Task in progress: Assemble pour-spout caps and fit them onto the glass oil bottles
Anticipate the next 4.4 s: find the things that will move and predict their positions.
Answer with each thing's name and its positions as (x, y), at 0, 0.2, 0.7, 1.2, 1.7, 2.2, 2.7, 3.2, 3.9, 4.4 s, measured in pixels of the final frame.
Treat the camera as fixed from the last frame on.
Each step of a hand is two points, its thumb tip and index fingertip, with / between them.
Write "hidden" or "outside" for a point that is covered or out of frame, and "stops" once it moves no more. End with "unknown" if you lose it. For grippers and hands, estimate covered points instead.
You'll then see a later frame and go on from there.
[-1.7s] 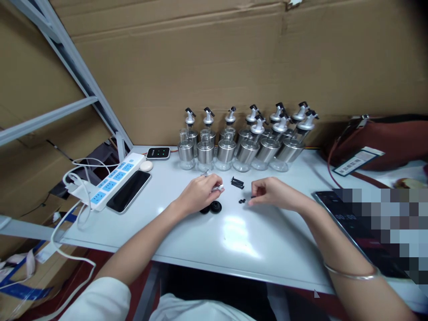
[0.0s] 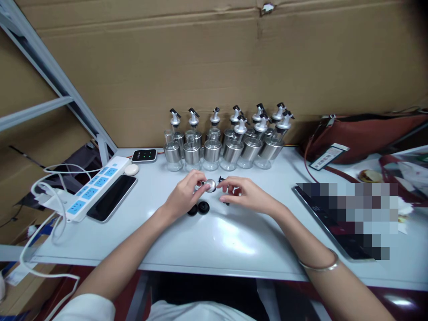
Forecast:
silver pour spout: (209, 185) (214, 185) (211, 190) (176, 170) (185, 178) (188, 179) hidden hidden hidden hidden
black round stopper: hidden (219, 186) (217, 190) (218, 184) (201, 198) stops
glass oil bottle with steel sleeve: (232, 153) (232, 153) (232, 153) (232, 153) (232, 153) (231, 153) (248, 163) (249, 169) (240, 163) (236, 149)
silver pour spout: (240, 127) (240, 127) (240, 127) (240, 127) (240, 127) (240, 126) (245, 153) (241, 165) (229, 158) (185, 173)
black spout lever: hidden hidden hidden hidden hidden hidden (245, 147) (236, 165) (220, 151) (178, 166)
left hand: (208, 185)/(206, 184) (208, 186)/(208, 186) (210, 186)/(205, 195) (174, 166)/(173, 175) (189, 182)/(187, 177) (184, 177)/(186, 177) (242, 169)/(234, 146) (240, 171)/(222, 170) (226, 158)/(211, 168) (181, 162)/(179, 177)
right hand: (219, 199)/(218, 193) (218, 186)/(216, 188) (213, 194)/(223, 194) (225, 189)/(217, 187) (208, 198)/(197, 188) (233, 144)/(246, 134) (239, 161)/(241, 145) (237, 174)/(239, 151) (227, 167)/(230, 145) (236, 142)/(242, 125)

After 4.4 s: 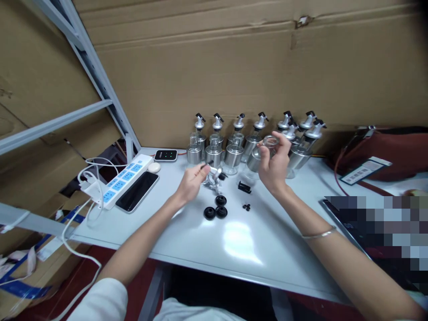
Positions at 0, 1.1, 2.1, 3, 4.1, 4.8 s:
glass oil bottle with steel sleeve: (262, 155) (250, 159) stops
silver pour spout: (214, 174) (228, 210) (218, 187) stops
black spout lever: (204, 167) (227, 199) (251, 180) (246, 188) stops
black round stopper: (222, 177) (235, 220) (223, 192) (221, 190) hidden hidden
left hand: (209, 163)/(204, 177) (232, 203)/(219, 212) (217, 182)/(210, 194) (215, 178)/(210, 192) (218, 182)/(210, 194) (218, 183)/(208, 194)
right hand: (262, 148)/(271, 132) (233, 190)/(229, 187) (256, 177)/(257, 181) (243, 190)/(241, 188) (242, 190)/(241, 195) (242, 191)/(240, 192)

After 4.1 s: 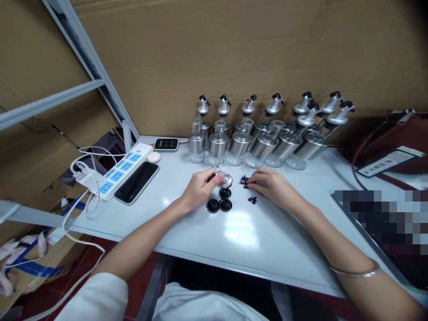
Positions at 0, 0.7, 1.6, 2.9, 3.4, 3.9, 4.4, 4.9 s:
silver pour spout: (225, 180) (225, 180) (229, 187) (228, 199) (232, 204) (217, 176) stops
small black spout tip cap: hidden hidden (233, 180) (238, 189) (239, 193) (257, 179) (258, 196) (256, 198)
black round stopper: hidden hidden hidden (226, 206) (229, 212) (217, 185) stops
left hand: (224, 174)/(214, 186) (223, 175)/(212, 186) (231, 183)/(233, 188) (242, 191)/(237, 194) (247, 197)/(241, 204) (222, 167)/(223, 167) stops
right hand: (248, 182)/(247, 186) (249, 183)/(246, 184) (239, 188)/(234, 182) (241, 191)/(235, 193) (245, 194)/(240, 200) (258, 179)/(256, 180) (258, 196)/(266, 195) (260, 203)/(252, 198)

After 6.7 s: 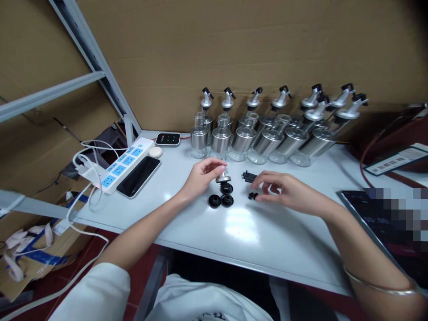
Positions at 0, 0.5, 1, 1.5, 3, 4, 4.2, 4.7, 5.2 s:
silver pour spout: (223, 176) (237, 180) (233, 187) (226, 182) (207, 165) (209, 165) (209, 165) hidden hidden
black round stopper: (224, 182) (243, 183) (241, 189) (234, 185) (221, 204) (239, 209) stops
glass oil bottle with steel sleeve: (292, 141) (292, 141) (292, 141) (292, 141) (292, 141) (294, 140) (295, 145) (290, 154) (271, 170)
silver pour spout: (316, 112) (316, 112) (316, 112) (316, 112) (316, 112) (316, 111) (318, 116) (285, 132) (235, 178)
left hand: (228, 167)/(226, 167) (233, 178)/(234, 180) (228, 179)/(222, 190) (225, 172)/(216, 184) (207, 169)/(207, 165) (208, 165)/(207, 165) (208, 165)/(208, 164) (214, 162)/(212, 163) (238, 180)/(228, 193)
right hand: (253, 200)/(251, 192) (241, 184)/(240, 185) (240, 195)/(239, 197) (244, 192)/(233, 194) (208, 209)/(209, 196) (286, 145)/(312, 125) (282, 147)/(313, 129) (277, 158)/(288, 140) (267, 167)/(257, 158)

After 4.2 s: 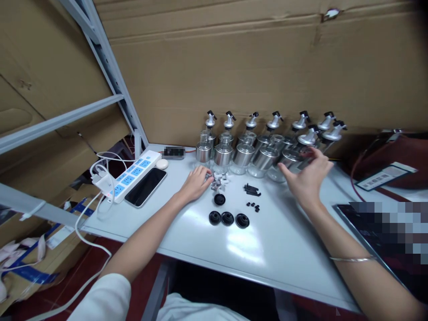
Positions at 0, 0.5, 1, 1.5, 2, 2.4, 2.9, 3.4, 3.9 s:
glass oil bottle with steel sleeve: (290, 161) (287, 169) (271, 182) (271, 183) (285, 173) (296, 169) (289, 163) (287, 160) (287, 160)
silver pour spout: (308, 137) (280, 150) (239, 189) (242, 190) (225, 178) (222, 179) (222, 184) (222, 187) (232, 196)
black spout lever: hidden hidden hidden (230, 196) (215, 185) (218, 178) (222, 182) (226, 188) (237, 197)
left hand: (212, 177)/(212, 176) (219, 175)/(216, 175) (242, 190)/(232, 203) (242, 198)/(234, 196) (223, 182)/(223, 178) (224, 181)/(213, 185) (223, 183)/(216, 187) (219, 188)/(222, 189) (238, 200)/(236, 197)
right hand: (279, 162)/(305, 147) (276, 172)/(284, 157) (267, 180)/(257, 172) (269, 186)/(260, 174) (268, 181)/(281, 161) (282, 170)/(309, 157) (283, 168)/(300, 157) (254, 183)/(253, 179) (235, 200)/(236, 202)

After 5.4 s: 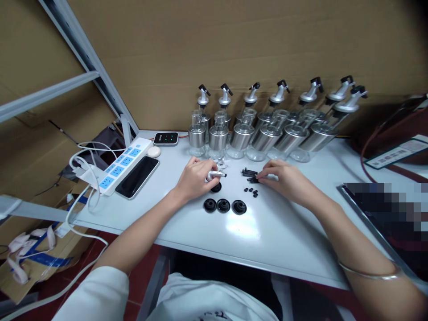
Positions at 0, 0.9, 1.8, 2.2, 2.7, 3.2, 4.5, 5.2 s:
silver pour spout: (215, 175) (224, 182) (231, 188) (230, 187) (223, 178) stops
small black spout tip cap: (225, 176) (235, 182) (241, 187) (241, 185) (255, 179) (259, 191) (255, 191) (255, 192)
left hand: (215, 175)/(214, 174) (228, 184)/(223, 182) (240, 194)/(231, 187) (238, 189)/(230, 184) (230, 180)/(223, 177) stops
right hand: (257, 178)/(255, 181) (245, 178)/(243, 179) (242, 184)/(241, 189) (242, 185)/(241, 192) (256, 185)/(256, 183) (257, 202)/(263, 194) (253, 197)/(249, 188) (251, 196)/(250, 195)

